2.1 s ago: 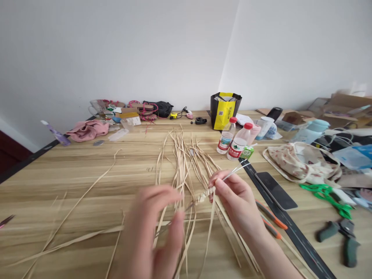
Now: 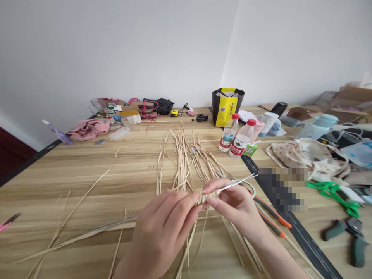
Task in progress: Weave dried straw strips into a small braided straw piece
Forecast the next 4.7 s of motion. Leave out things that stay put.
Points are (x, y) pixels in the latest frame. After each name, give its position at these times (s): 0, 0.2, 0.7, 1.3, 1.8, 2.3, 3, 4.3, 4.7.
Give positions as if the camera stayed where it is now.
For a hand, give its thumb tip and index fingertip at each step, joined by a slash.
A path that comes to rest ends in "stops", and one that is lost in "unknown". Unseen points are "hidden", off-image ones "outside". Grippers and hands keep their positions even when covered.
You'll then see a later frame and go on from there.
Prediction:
braided straw piece on metal wires: (205, 198) (206, 197) (206, 198) (201, 193) (197, 186) (197, 185) (194, 195) (198, 185) (190, 182)
left hand: (195, 208)/(202, 199) (193, 207)/(201, 201) (190, 212)/(199, 198) (199, 204)/(201, 201) (198, 193)/(197, 199) (194, 187)/(194, 196) (194, 190)/(195, 198) (195, 193)/(201, 188) (187, 188)/(190, 189)
right hand: (209, 202)/(207, 194) (208, 203)/(206, 195) (206, 211)/(203, 195) (210, 193)/(200, 191) (204, 192)/(203, 186) (204, 190)/(201, 194) (196, 203)/(198, 210) (208, 181)/(205, 193) (205, 193)/(205, 184)

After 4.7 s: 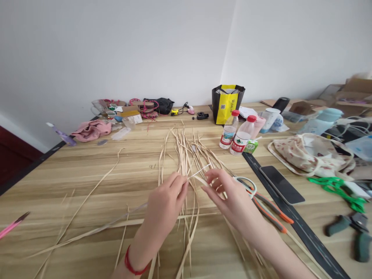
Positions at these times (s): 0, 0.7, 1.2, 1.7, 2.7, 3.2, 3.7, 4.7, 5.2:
braided straw piece on metal wires: (189, 179) (192, 198) (190, 179) (186, 177) (178, 170) (156, 160) (150, 159) (160, 165) (163, 166)
left hand: (187, 185)/(190, 186) (192, 199)/(196, 204) (193, 185)/(198, 185) (190, 182)/(196, 172) (179, 172)/(185, 164) (160, 162)/(162, 153) (155, 161)/(157, 153) (166, 167)/(167, 165) (168, 168)/(170, 164)
right hand: (204, 189)/(205, 181) (210, 187)/(204, 192) (197, 185)/(189, 181) (196, 193)/(186, 191) (197, 196)/(189, 177) (195, 193)/(189, 184) (206, 198)/(197, 195) (236, 151)/(233, 149) (265, 144)/(257, 145)

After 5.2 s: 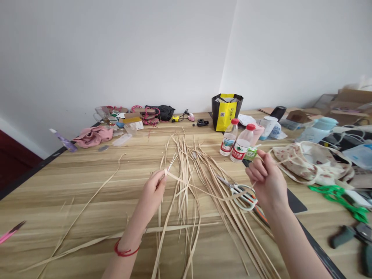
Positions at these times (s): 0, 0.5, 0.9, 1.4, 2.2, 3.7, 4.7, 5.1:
braided straw piece on metal wires: (166, 174) (187, 182) (188, 182) (188, 183) (190, 184) (196, 186) (202, 185) (203, 184)
left hand: (170, 176)/(172, 172) (191, 187)/(195, 178) (191, 188)/(196, 179) (193, 189)/(197, 180) (194, 191)/(198, 181) (194, 185)/(196, 184) (171, 175)/(177, 177) (162, 171)/(166, 179)
right hand: (265, 153)/(257, 153) (222, 180)/(219, 178) (230, 181)/(229, 176) (233, 181)/(233, 177) (234, 179)/(233, 176) (193, 195)/(188, 183) (199, 190)/(204, 186) (201, 190)/(207, 183)

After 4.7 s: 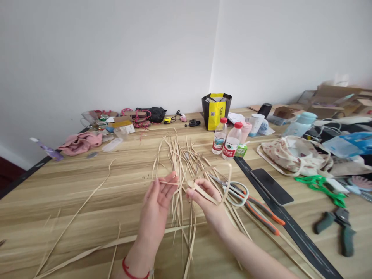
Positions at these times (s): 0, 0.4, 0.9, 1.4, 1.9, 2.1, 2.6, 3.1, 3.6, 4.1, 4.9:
braided straw piece on metal wires: (191, 186) (192, 185) (199, 182) (187, 195) (193, 188) (198, 186) (192, 190) (187, 184) (192, 182) (193, 182) (188, 189)
left hand: (160, 179)/(166, 181) (149, 175)/(154, 183) (157, 186)/(150, 178) (178, 193)/(184, 198) (185, 202)/(185, 205) (186, 213)/(185, 221) (188, 201)/(188, 184) (186, 193)/(186, 179) (189, 197)/(192, 187) (185, 200)/(189, 194) (189, 191)/(186, 197)
right hand: (188, 191)/(194, 186) (190, 191)/(196, 184) (196, 188)/(202, 178) (187, 200)/(193, 186) (194, 192)/(198, 171) (196, 189)/(200, 183) (191, 195)/(196, 195) (191, 189)/(188, 190) (194, 183)/(192, 184) (195, 182)/(193, 183) (190, 189)/(188, 193)

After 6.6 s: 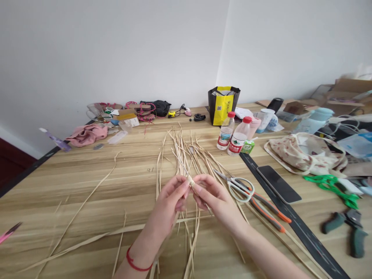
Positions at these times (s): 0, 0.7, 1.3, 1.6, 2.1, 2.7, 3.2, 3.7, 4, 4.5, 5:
braided straw piece on metal wires: (192, 184) (193, 182) (192, 191) (194, 194) (195, 199) (198, 205) (196, 185) (196, 181) (196, 183) (193, 184) (191, 204)
left hand: (191, 183)/(188, 189) (190, 185)/(187, 180) (183, 190)/(188, 194) (184, 192)/(189, 197) (190, 194)/(191, 202) (196, 206)/(189, 218) (187, 188)/(192, 189) (184, 189)/(187, 197) (185, 193)/(189, 199) (190, 192)/(192, 194) (181, 190)/(186, 194)
right hand: (196, 185)/(193, 185) (197, 186)/(191, 177) (200, 194)/(189, 192) (198, 199)/(192, 196) (195, 203)/(196, 204) (197, 210)/(195, 208) (194, 189)/(195, 194) (198, 183)/(193, 189) (200, 188)/(196, 186) (201, 193)/(191, 180) (192, 206)/(190, 207)

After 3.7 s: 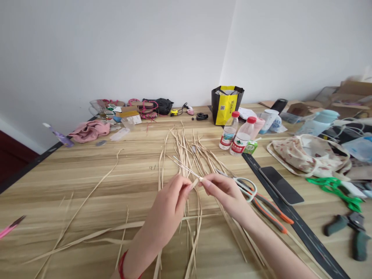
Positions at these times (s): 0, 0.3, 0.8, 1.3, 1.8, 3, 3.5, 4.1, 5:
braided straw piece on metal wires: (201, 180) (201, 181) (198, 182) (196, 202) (194, 214) (204, 189) (203, 197) (215, 221) (219, 228)
left hand: (189, 187)/(191, 195) (190, 191)/(194, 197) (195, 191)/(197, 192) (185, 188)/(190, 193) (191, 193)/(191, 200) (171, 177)/(173, 178) (188, 185)/(189, 180) (183, 205)/(186, 205) (207, 229)/(199, 227)
right hand: (203, 182)/(198, 187) (205, 187)/(201, 185) (205, 191)/(195, 179) (196, 204)/(194, 205) (197, 217)/(194, 219) (205, 197)/(199, 185) (205, 208)/(189, 187) (215, 220)/(211, 230) (221, 234)/(214, 237)

